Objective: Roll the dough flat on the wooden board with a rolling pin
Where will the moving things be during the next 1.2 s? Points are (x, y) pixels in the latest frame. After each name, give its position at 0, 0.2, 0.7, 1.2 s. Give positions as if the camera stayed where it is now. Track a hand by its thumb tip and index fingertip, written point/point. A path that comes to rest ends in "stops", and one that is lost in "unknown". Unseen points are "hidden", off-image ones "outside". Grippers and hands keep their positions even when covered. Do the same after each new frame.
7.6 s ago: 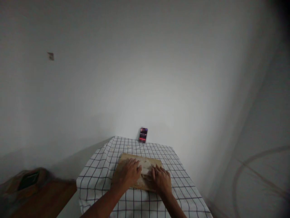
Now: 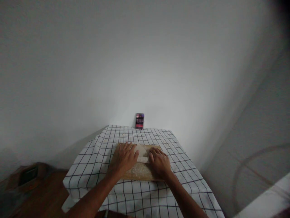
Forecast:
left hand: (136, 152)/(136, 147) (136, 149)/(137, 147) (136, 149)/(137, 147) (136, 146)/(136, 146)
right hand: (151, 154)/(149, 155) (150, 148)/(149, 151) (151, 150)/(150, 153) (149, 147)/(150, 149)

